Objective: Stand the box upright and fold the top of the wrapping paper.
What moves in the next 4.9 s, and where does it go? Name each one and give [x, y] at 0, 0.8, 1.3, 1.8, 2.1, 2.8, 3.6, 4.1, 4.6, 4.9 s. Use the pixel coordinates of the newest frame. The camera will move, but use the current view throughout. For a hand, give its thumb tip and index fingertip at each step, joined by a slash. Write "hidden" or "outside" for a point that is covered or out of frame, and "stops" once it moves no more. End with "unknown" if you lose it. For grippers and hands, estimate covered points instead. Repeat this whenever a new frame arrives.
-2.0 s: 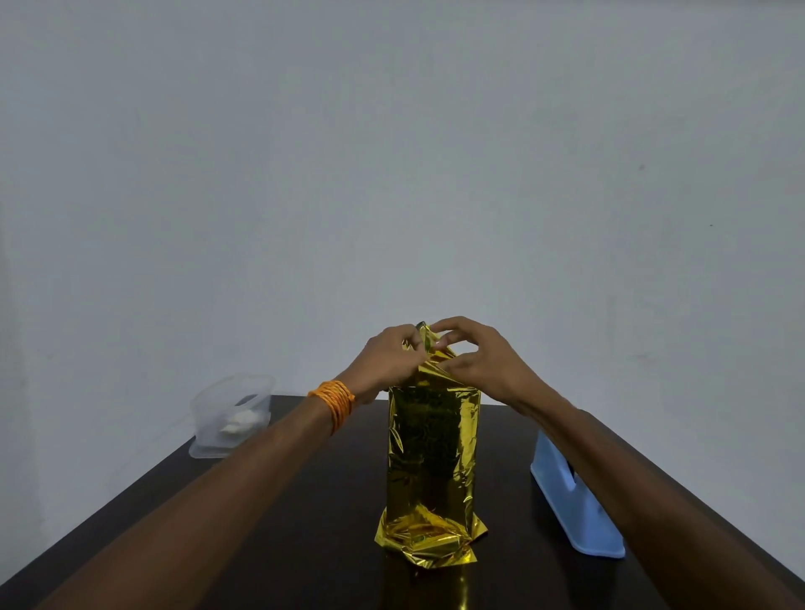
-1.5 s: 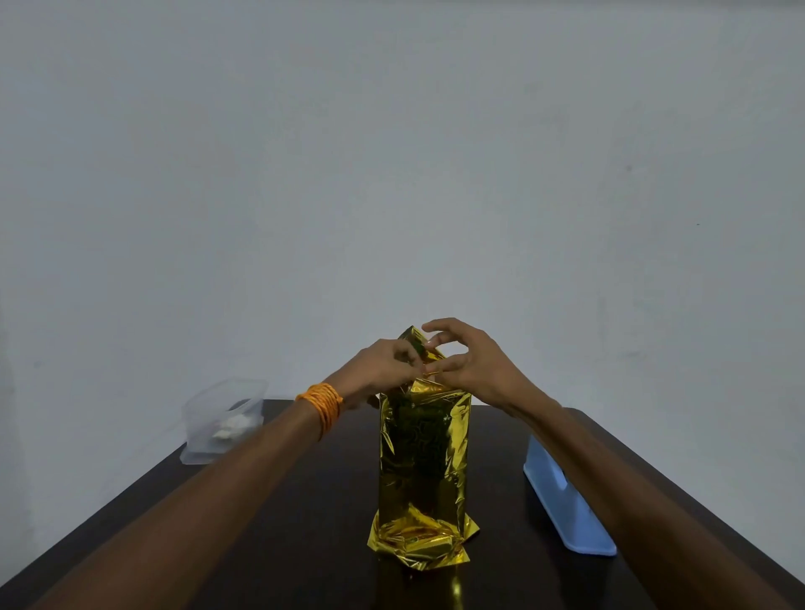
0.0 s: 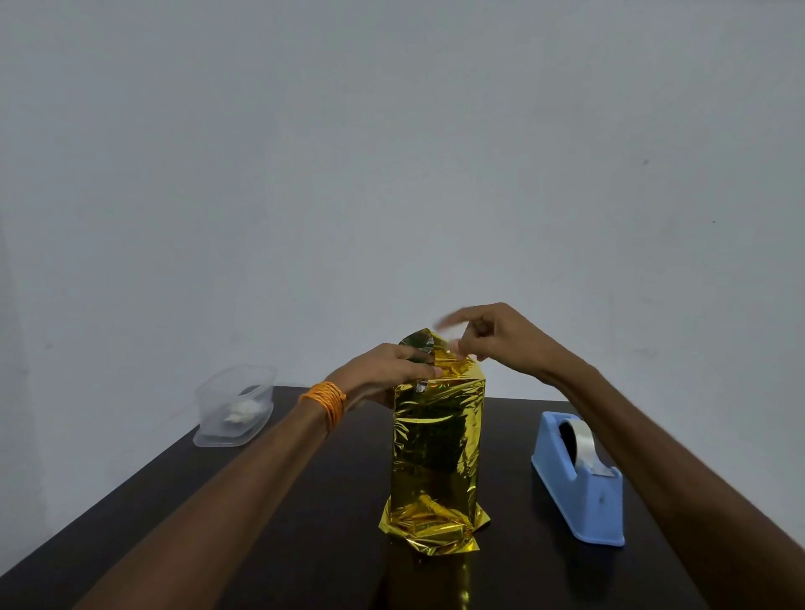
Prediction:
box wrapped in gold foil paper: [436, 447] [437, 449] [436, 448] [436, 449] [436, 449] [436, 443] [434, 428] stops
piece of clear tape: hidden hidden hidden hidden hidden hidden hidden hidden [601, 473] [613, 503]
left hand: [442, 368]/[433, 355] [441, 370]/[435, 361] [441, 369]/[432, 359] [440, 368]/[432, 356] [443, 369]/[433, 357] [443, 343]/[440, 337] [573, 461]/[567, 460] [600, 500]/[572, 483] stops
right hand: [452, 345]/[434, 315] [428, 359]/[408, 316] [427, 362]/[430, 324] [451, 354]/[456, 335] [441, 367]/[447, 346] [502, 369]/[511, 359] [606, 452]/[614, 469] [588, 453]/[600, 466] [605, 475]/[611, 490] [620, 510]/[628, 526]

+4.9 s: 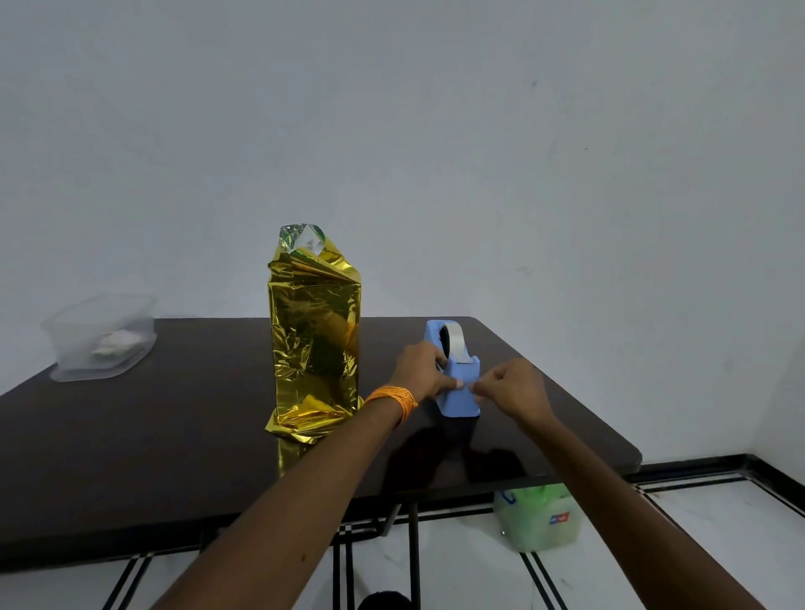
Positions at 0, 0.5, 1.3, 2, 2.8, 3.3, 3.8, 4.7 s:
piece of clear tape: [472, 384] [440, 271] [333, 232] [338, 236] [342, 239] [341, 242] [341, 240] [334, 165]
left hand: [464, 385]/[444, 370] [407, 277]/[420, 271] [296, 267]/[301, 256] [269, 267]/[273, 262] [303, 239]/[296, 217] [267, 247]/[267, 250] [293, 275]/[309, 277] [298, 267]/[315, 271]
right hand: [477, 388]/[481, 399] [441, 275]/[438, 270] [347, 251]/[331, 228] [354, 248]/[337, 232] [357, 250]/[341, 233] [355, 251]/[340, 236] [354, 250]/[338, 235] [315, 210]/[330, 158]

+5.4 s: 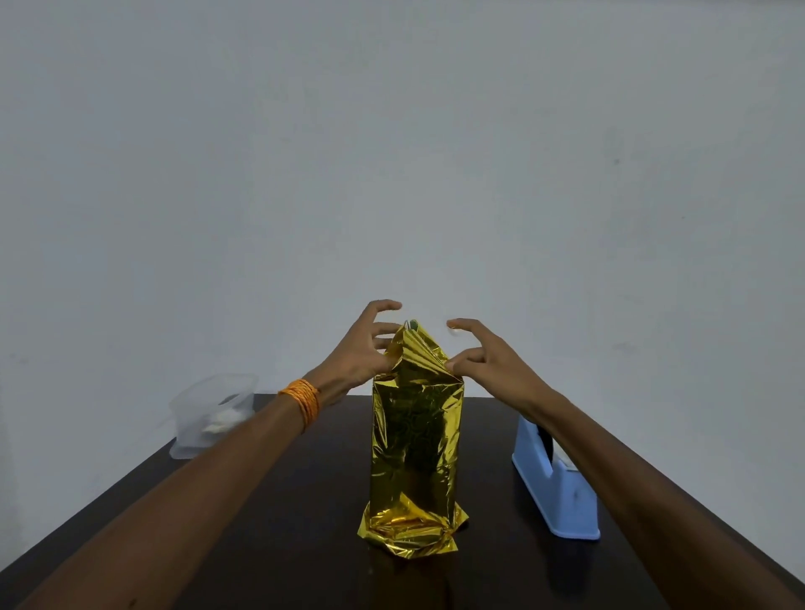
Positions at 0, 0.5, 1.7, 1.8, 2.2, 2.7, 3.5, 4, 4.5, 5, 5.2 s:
piece of clear tape: [453, 331] [454, 333] [431, 325] [433, 325] [446, 314] [431, 277] [440, 300] [440, 329] [440, 330] [447, 298] [431, 317]
left hand: [410, 361]/[403, 311] [408, 338]/[404, 318] [389, 358]/[403, 366] [391, 357]/[408, 366] [396, 369]/[415, 373] [396, 375]/[412, 379] [405, 363]/[414, 358] [396, 353]/[408, 358] [398, 365]/[413, 367] [397, 369]/[405, 378] [406, 364]/[416, 364]
right hand: [446, 362]/[444, 324] [443, 363]/[444, 326] [430, 362]/[424, 322] [430, 364]/[426, 322] [431, 353]/[439, 308] [414, 306]/[425, 274] [420, 330]/[432, 294] [419, 361]/[435, 324] [419, 363]/[435, 326] [425, 338]/[443, 290] [419, 375]/[427, 311]

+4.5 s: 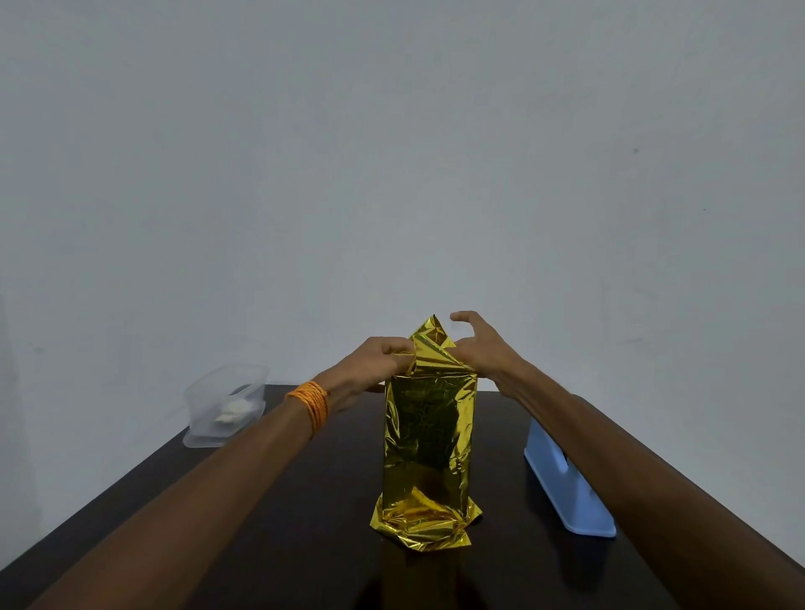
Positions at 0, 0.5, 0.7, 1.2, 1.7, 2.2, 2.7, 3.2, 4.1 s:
piece of clear tape: [455, 323] [464, 291] [449, 309] [477, 326] [452, 336] [438, 353] hidden hidden hidden
left hand: [413, 358]/[428, 360] [411, 362]/[419, 371] [421, 357]/[431, 357] [441, 365]/[438, 355] [444, 369]/[438, 354] [440, 370]/[436, 354] [441, 369]/[437, 359] [443, 369]/[436, 355] [421, 367]/[416, 334]
right hand: [434, 357]/[450, 319] [441, 331]/[460, 282] [436, 369]/[444, 303] [476, 342]/[473, 322] [453, 342]/[444, 326] [436, 353]/[421, 306] [436, 359]/[425, 316] [444, 351]/[455, 338] [449, 360]/[451, 353]

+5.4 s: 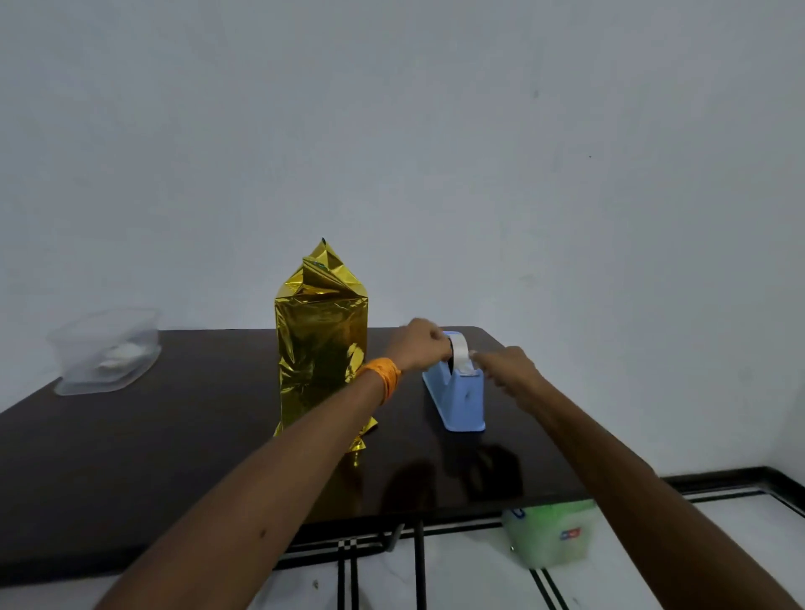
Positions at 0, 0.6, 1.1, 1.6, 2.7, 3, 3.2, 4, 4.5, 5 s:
piece of clear tape: hidden hidden hidden [468, 375] [361, 229] [332, 231] [341, 228] [339, 202] [305, 193] [298, 192]
left hand: [444, 351]/[446, 357] [465, 397]/[449, 380] [467, 399]/[448, 377] [467, 400]/[449, 377] [309, 199]/[322, 202] [288, 275]/[302, 280] [310, 283]/[305, 285] [309, 261]/[309, 266] stops
right hand: [472, 354]/[479, 370] [467, 370]/[476, 378] [465, 348]/[472, 357] [472, 381]/[477, 391] [338, 298]/[359, 231] [312, 276]/[329, 228] [319, 262]/[338, 224] [321, 226]/[336, 198] [317, 257]/[308, 198] [314, 250]/[304, 200]

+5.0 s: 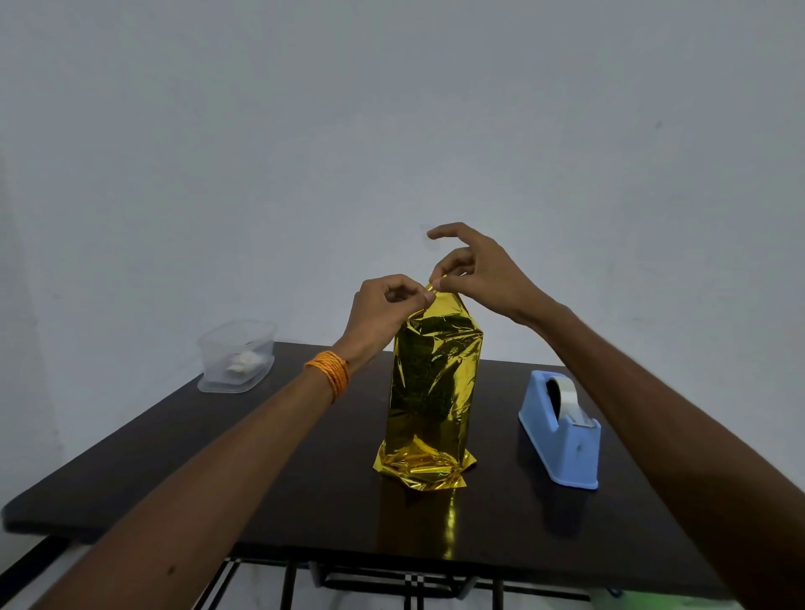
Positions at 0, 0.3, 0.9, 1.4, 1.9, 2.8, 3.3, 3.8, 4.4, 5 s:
piece of clear tape: [426, 231] [428, 228] [425, 249] [422, 260] [473, 278] [481, 290] [466, 298] [453, 306] hidden hidden
left hand: [429, 295]/[427, 296] [430, 290]/[427, 293] [413, 302]/[415, 281] [417, 312]/[417, 317] [426, 310]/[419, 319] [419, 312]/[423, 312] stops
right hand: [436, 285]/[430, 238] [436, 282]/[431, 237] [423, 299]/[424, 257] [420, 313]/[420, 268] [447, 315]/[469, 283] [454, 316]/[474, 294] [466, 301]/[462, 290] [451, 306]/[437, 261] [443, 321]/[425, 279] [460, 311]/[464, 322]

